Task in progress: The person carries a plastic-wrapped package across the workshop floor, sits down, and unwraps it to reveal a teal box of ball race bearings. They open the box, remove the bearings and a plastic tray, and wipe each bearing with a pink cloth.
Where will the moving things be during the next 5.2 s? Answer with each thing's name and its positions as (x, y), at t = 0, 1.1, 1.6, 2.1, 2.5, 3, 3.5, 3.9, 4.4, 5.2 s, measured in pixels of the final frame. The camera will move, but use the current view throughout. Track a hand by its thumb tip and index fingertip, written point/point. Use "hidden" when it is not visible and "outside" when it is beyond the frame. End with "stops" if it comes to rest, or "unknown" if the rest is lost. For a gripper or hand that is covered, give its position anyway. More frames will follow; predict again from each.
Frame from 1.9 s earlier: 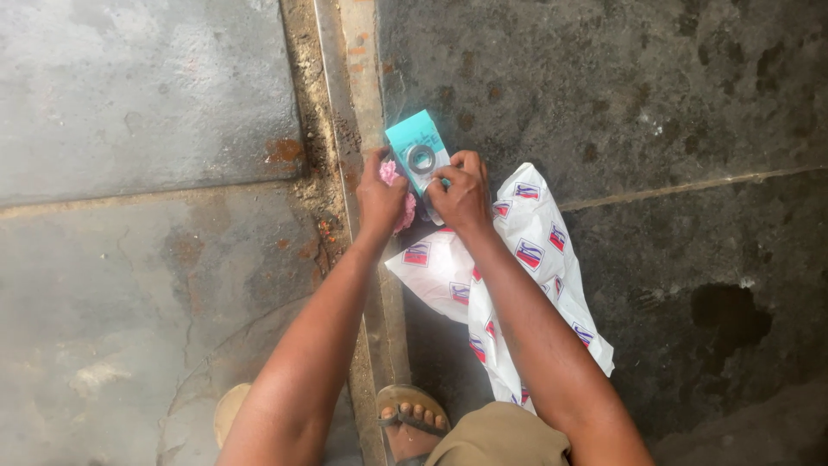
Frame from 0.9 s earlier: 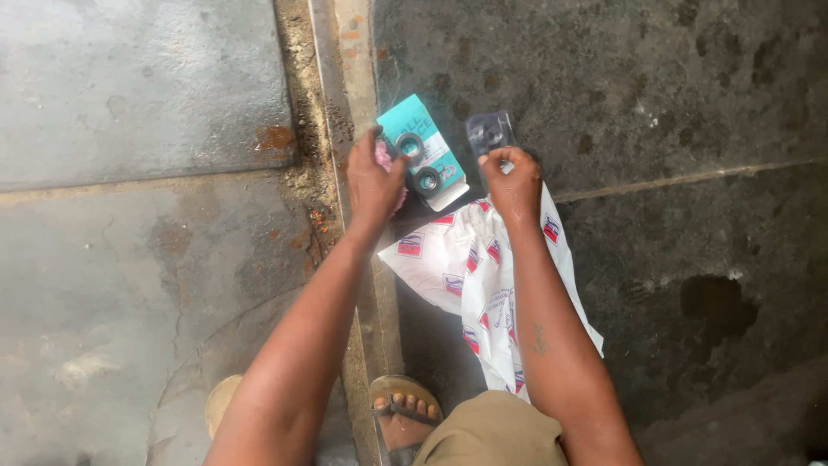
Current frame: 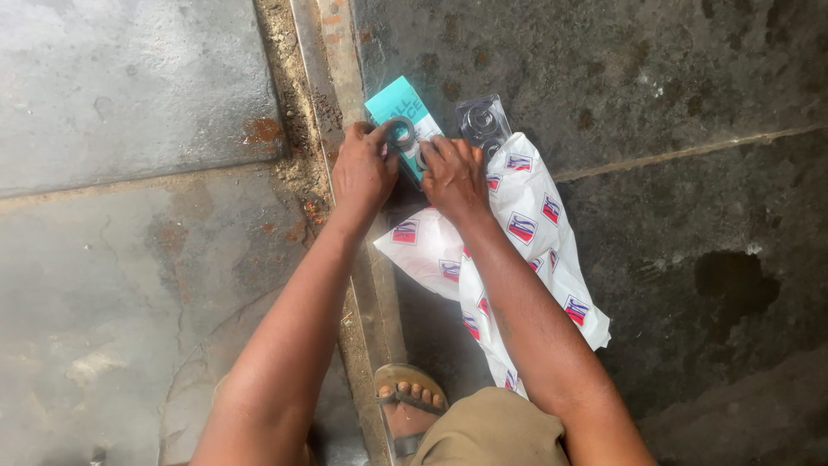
pink cloth: hidden (334, 158) (364, 149) (350, 149) (353, 152) (361, 155) (353, 144) (354, 147) (344, 149) (210, 256)
steel bearing race ring: (399, 133) (393, 134) (377, 104) (363, 91) (369, 100) (389, 105) (373, 94) (371, 93) (362, 93) (255, 188)
steel bearing race ring: (426, 158) (466, 152) (467, 152) (465, 153) (466, 156) (459, 157) (459, 148) (434, 149) (441, 150) (418, 164)
left hand: (392, 153)/(392, 124) (394, 152)/(390, 142) (377, 119)/(378, 115) (343, 93)/(354, 94) (349, 98)/(363, 102) (373, 105)/(379, 107) (355, 91)/(368, 95) (354, 91)/(366, 97) (345, 91)/(357, 97) (243, 180)/(256, 193)
right hand: (430, 174)/(423, 143) (477, 152)/(467, 129) (480, 152)/(468, 129) (480, 152)/(465, 130) (491, 148)/(465, 132) (482, 150)/(462, 133) (475, 151)/(469, 124) (424, 167)/(437, 129) (427, 166)/(448, 125) (413, 172)/(409, 153)

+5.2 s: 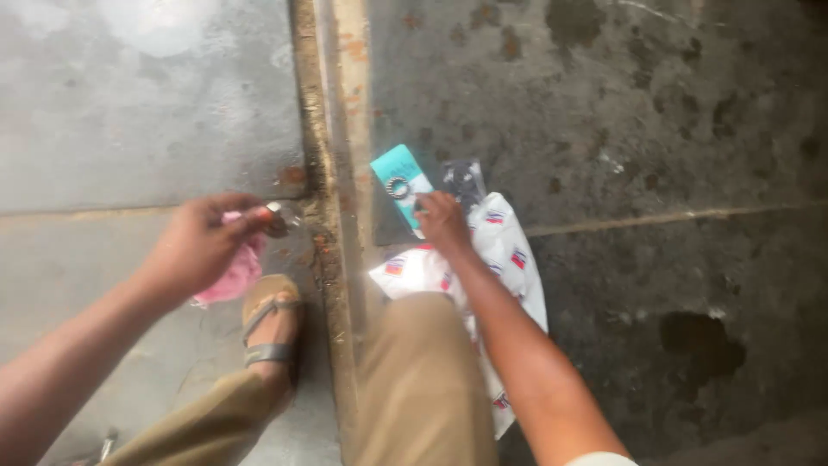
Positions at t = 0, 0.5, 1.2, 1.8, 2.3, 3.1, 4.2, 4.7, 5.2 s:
pink cloth: (233, 269) (323, 282) (313, 284) (313, 258) (318, 262) (331, 262) stops
steel bearing race ring: (276, 217) (336, 243) (361, 219) (348, 196) (349, 196) (365, 202) stops
ball bearing cage ring: (397, 188) (390, 198) (298, 211) (352, 196) (373, 209) (361, 217) (354, 217) (352, 208) (349, 206)
left hand: (267, 211)/(277, 222) (332, 244)/(341, 232) (344, 237)/(350, 236) (338, 213)/(345, 211) (329, 203)/(344, 208) (345, 209)/(358, 213) stops
right hand: (418, 214)/(416, 197) (414, 216)/(412, 187) (369, 215)/(373, 192) (399, 183)/(391, 178) (409, 197)/(391, 178) (385, 202)/(374, 203) (388, 208)/(376, 205) stops

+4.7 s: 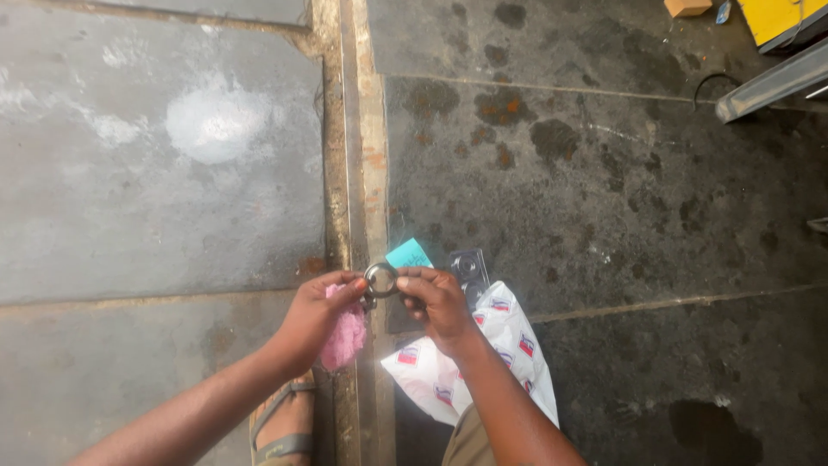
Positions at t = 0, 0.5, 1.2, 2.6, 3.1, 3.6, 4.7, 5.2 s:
pink cloth: (344, 334) (344, 330) (350, 327) (362, 322) (352, 312) (359, 312) (335, 311) (332, 308)
steel bearing race ring: (380, 278) (382, 278) (388, 277) (393, 281) (373, 271) (378, 270) (348, 271) (341, 269)
ball bearing cage ring: (382, 278) (380, 276) (380, 273) (386, 278) (411, 265) (378, 274) (414, 271) (391, 264)
left hand: (362, 285)/(371, 286) (364, 286)/(373, 284) (369, 281)/(379, 282) (384, 291)/(391, 264) (367, 276)/(372, 256) (378, 281)/(380, 256) (348, 281)/(345, 256) (342, 276)/(338, 253)
right hand: (403, 281)/(393, 278) (403, 280)/(392, 277) (408, 280)/(398, 276) (413, 272)/(407, 271) (427, 268)/(420, 249) (400, 269)/(396, 258) (428, 268)/(429, 256) (440, 259)/(440, 251)

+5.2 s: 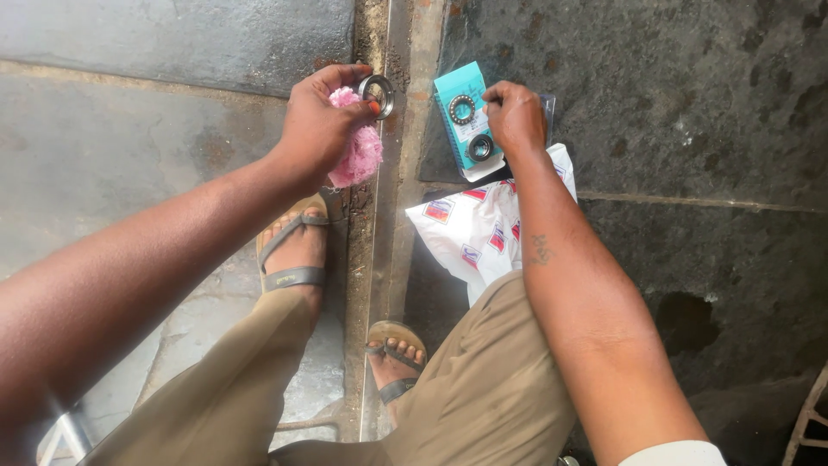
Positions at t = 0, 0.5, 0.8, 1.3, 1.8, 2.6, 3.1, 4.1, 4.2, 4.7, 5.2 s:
pink cloth: (357, 148) (365, 150) (363, 149) (362, 149) (366, 151) (367, 154) (372, 153) (365, 154) (367, 156) (359, 162) (357, 173)
steel bearing race ring: (375, 97) (384, 105) (382, 105) (384, 105) (390, 108) (390, 112) (393, 111) (381, 109) (383, 110) (377, 117) (373, 127)
steel bearing race ring: (480, 148) (470, 143) (477, 146) (516, 132) (507, 134) (512, 140) (489, 146) (488, 153) stops
ball bearing cage ring: hidden hidden (469, 145) (469, 145) (469, 145) (469, 145) (469, 145) (484, 148) (478, 149) (488, 138) (483, 156)
left hand: (376, 107)/(372, 72) (384, 115)/(384, 83) (383, 112)/(383, 80) (385, 112)/(386, 83) (388, 117)/(392, 85) (390, 120)/(392, 90) (391, 119)/(395, 87) (380, 115)/(390, 88) (382, 116)/(391, 88) (374, 123)/(385, 96) (371, 139)/(378, 109)
right hand: (483, 109)/(484, 98) (472, 143)/(472, 132) (478, 141)/(475, 131) (514, 130)/(508, 112) (501, 108)/(505, 116) (493, 122)/(495, 122) (482, 158)/(489, 129) (494, 145)/(496, 131) (493, 146)/(494, 134) (499, 130)/(502, 123) (496, 145)/(500, 141)

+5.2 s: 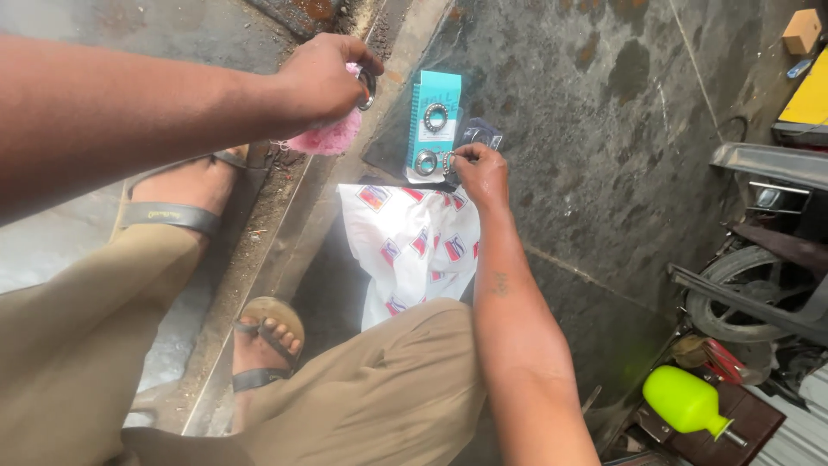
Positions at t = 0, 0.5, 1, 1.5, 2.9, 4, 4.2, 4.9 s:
pink cloth: (327, 127) (329, 129) (334, 130) (339, 126) (347, 109) (346, 109) (345, 108) (391, 120)
steel bearing race ring: (366, 87) (363, 84) (370, 90) (374, 84) (390, 75) (391, 76) (392, 73) (450, 92)
steel bearing race ring: (424, 162) (424, 162) (463, 157) (445, 160) (438, 149) (440, 146) (449, 144) (497, 102)
left hand: (361, 98)/(379, 71) (359, 97)/(377, 71) (366, 101)/(384, 75) (372, 90)/(388, 73) (386, 87)/(390, 52) (393, 84)/(396, 59) (392, 82)/(396, 58) (436, 101)/(450, 80)
right hand: (454, 158)/(456, 154) (448, 156)/(451, 150) (458, 157)/(456, 141) (444, 160)/(446, 144) (433, 160)/(449, 134) (437, 157)/(448, 134) (443, 154)/(458, 133) (530, 107)/(517, 77)

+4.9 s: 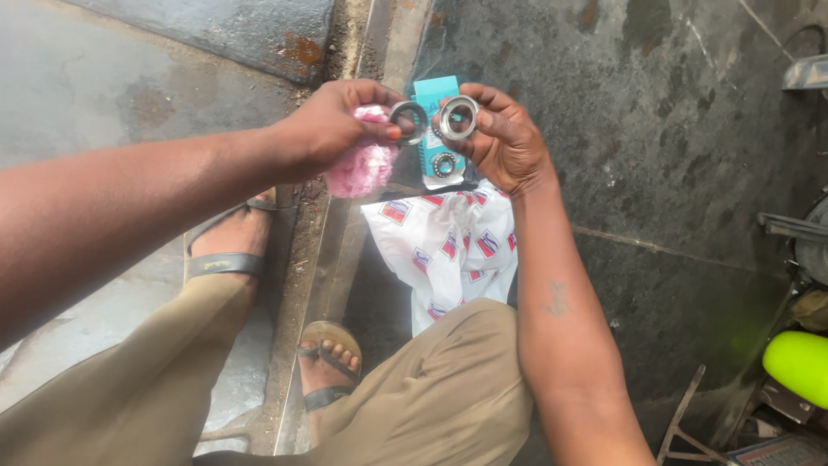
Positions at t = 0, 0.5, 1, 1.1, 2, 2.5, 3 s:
pink cloth: (361, 162) (371, 159) (351, 145) (349, 140) (345, 140) (339, 140) (331, 133)
steel bearing race ring: (408, 122) (420, 117) (405, 106) (400, 101) (392, 104) (384, 102) (369, 94)
steel bearing race ring: (458, 116) (435, 115) (453, 148) (456, 151) (434, 161) (434, 164) hidden
left hand: (396, 134)/(406, 111) (415, 158)/(406, 126) (393, 121)/(396, 101) (389, 114)/(392, 97) (384, 113)/(388, 94) (377, 111)/(381, 92) (365, 98)/(364, 72)
right hand: (483, 115)/(466, 89) (440, 146)/(437, 81) (443, 156)/(451, 133) (446, 162)/(455, 139) (430, 182)/(436, 146) (450, 145)/(452, 138) (366, 127)/(373, 50)

